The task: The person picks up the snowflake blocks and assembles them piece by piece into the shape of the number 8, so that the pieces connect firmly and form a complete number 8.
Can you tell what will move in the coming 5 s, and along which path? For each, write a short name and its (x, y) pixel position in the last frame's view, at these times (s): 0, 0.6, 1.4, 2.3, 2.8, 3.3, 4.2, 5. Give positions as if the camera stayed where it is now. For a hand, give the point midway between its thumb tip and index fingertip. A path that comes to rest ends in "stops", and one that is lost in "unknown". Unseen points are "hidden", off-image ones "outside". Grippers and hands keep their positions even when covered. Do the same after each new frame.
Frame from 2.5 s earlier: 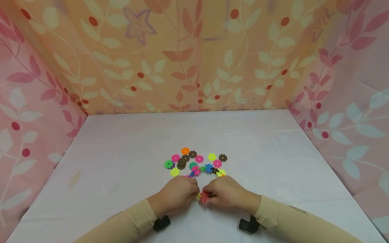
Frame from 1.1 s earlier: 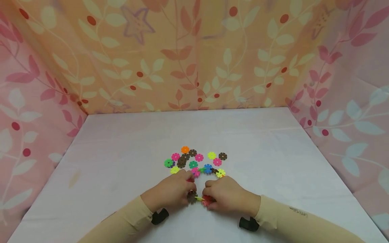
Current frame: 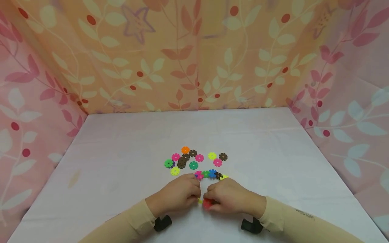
multicolored snowflake block ring: (209, 188) (210, 186) (210, 186) (207, 186) (207, 191) (207, 196) (202, 191) (203, 193)
orange snowflake block: hidden hidden hidden hidden hidden (215, 171) (207, 165) (208, 167)
left hand: (197, 200) (199, 199) (198, 196) (197, 198) (196, 185) (199, 179) (198, 169) (199, 172)
right hand: (208, 207) (205, 204) (203, 205) (203, 206) (217, 165) (212, 174) (207, 168) (213, 162)

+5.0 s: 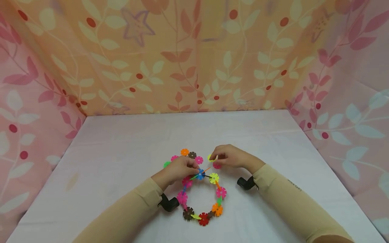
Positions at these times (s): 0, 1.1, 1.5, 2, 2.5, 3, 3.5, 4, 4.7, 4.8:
multicolored snowflake block ring: (202, 196) (202, 197) (202, 196) (202, 195) (203, 196) (203, 195) (206, 197) (206, 198) (208, 198) (209, 201)
left hand: (198, 174) (200, 175) (200, 175) (200, 174) (200, 175) (201, 173) (209, 176) (210, 175) (210, 177) (211, 179)
right hand: (212, 164) (215, 169) (213, 169) (212, 168) (212, 169) (212, 168) (214, 167) (213, 169) (220, 156) (224, 156)

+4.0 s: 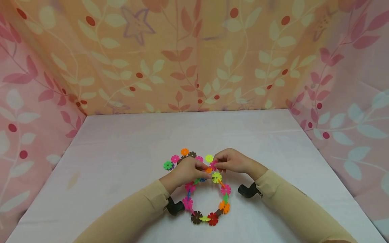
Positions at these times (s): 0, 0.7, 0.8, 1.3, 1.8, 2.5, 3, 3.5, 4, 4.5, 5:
multicolored snowflake block ring: (207, 198) (208, 198) (209, 201) (211, 202) (211, 203) (209, 205) (210, 205) (218, 197) (229, 196) stops
orange snowflake block: (209, 170) (209, 171) (211, 174) (210, 176) (210, 176) (208, 178) (210, 176) (211, 170) (217, 174) (217, 174) (215, 177)
pink snowflake block: (213, 165) (213, 167) (214, 171) (215, 170) (215, 171) (215, 174) (216, 173) (217, 171) (218, 169) (218, 169) (215, 171)
brown snowflake block: hidden (223, 159) (222, 159) (219, 160) (216, 163) (216, 166) (217, 166) (212, 157) (215, 159) (215, 159) (211, 163)
left hand: (211, 175) (211, 177) (211, 180) (212, 176) (212, 174) (215, 174) (215, 174) (213, 168) (207, 159) (210, 162) (204, 155)
right hand: (213, 169) (221, 156) (224, 156) (220, 162) (217, 164) (216, 165) (214, 164) (212, 167) (218, 168) (217, 168) (215, 170)

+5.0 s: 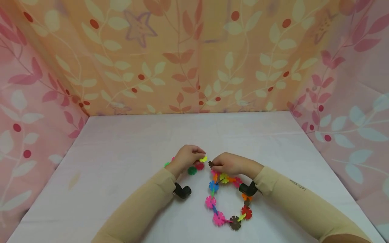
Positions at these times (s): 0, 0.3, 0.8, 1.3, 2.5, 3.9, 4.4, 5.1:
multicolored snowflake block ring: (229, 200) (229, 201) (234, 201) (239, 193) (242, 194) (242, 194) (242, 194) (239, 194)
orange snowflake block: (215, 178) (215, 178) (216, 180) (219, 176) (223, 176) (223, 175) (223, 177) hidden
pink snowflake block: (216, 173) (216, 173) (214, 174) hidden (222, 171) (222, 169) (222, 172) (225, 169)
yellow snowflake block: (204, 159) (205, 160) (205, 163) (206, 163) (211, 161) (212, 159) (211, 160) (218, 156)
pink snowflake block: (199, 166) (199, 166) hidden hidden (202, 164) (207, 159) (207, 160) (213, 155)
left hand: (205, 157) (204, 160) (203, 162) (203, 163) (199, 165) (205, 161) (206, 161) (192, 172)
right hand: (215, 172) (214, 172) (212, 173) (212, 170) (211, 163) (211, 161) (209, 162) (218, 160)

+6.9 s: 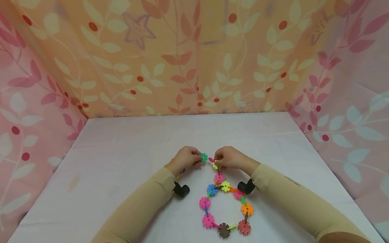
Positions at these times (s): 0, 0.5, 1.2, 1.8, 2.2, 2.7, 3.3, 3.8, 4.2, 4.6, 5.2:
teal green snowflake block: (204, 157) (203, 159) (203, 159) (205, 158) (212, 155) (208, 157) (207, 159) stops
brown snowflake block: hidden hidden hidden hidden hidden hidden (180, 165) (193, 158) (198, 159) stops
left hand: (202, 159) (202, 159) (201, 161) (202, 159) (183, 169) (181, 170) (178, 169) (191, 164) (196, 162) (196, 161) (198, 160)
right hand: (215, 165) (212, 165) (213, 164) (214, 163) (216, 159) (207, 159) (206, 161) (205, 162) stops

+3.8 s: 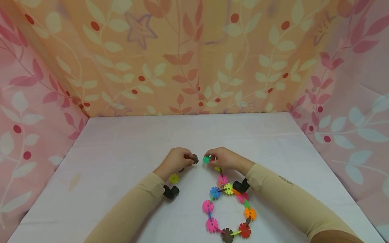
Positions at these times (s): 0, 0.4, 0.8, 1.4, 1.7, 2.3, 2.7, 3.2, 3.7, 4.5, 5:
multicolored snowflake block ring: (229, 211) (228, 211) (228, 212) (228, 212) (227, 213) (228, 208) (228, 208) (215, 206) (209, 204) (207, 212) (207, 214)
yellow snowflake block: (218, 169) (217, 167) (217, 168) (217, 168) (218, 171) (219, 164) (225, 166) (228, 166) (227, 168) (222, 171) (219, 171)
teal green snowflake block: (207, 160) (206, 159) (205, 160) (205, 161) (205, 163) (211, 154) (216, 156) (220, 153) (218, 157) (212, 161) (210, 163)
brown snowflake block: (194, 159) (199, 159) (199, 158) (200, 159) (201, 161) (206, 150) (212, 152) (218, 149) (216, 153) (209, 154) (205, 155)
left hand: (192, 164) (197, 162) (197, 162) (199, 160) (200, 162) (201, 167) (209, 197) (203, 188) (193, 168) (195, 157) (197, 153)
right hand: (206, 162) (205, 161) (203, 162) (203, 163) (203, 165) (208, 156) (215, 159) (219, 155) (216, 158) (208, 159) (205, 160)

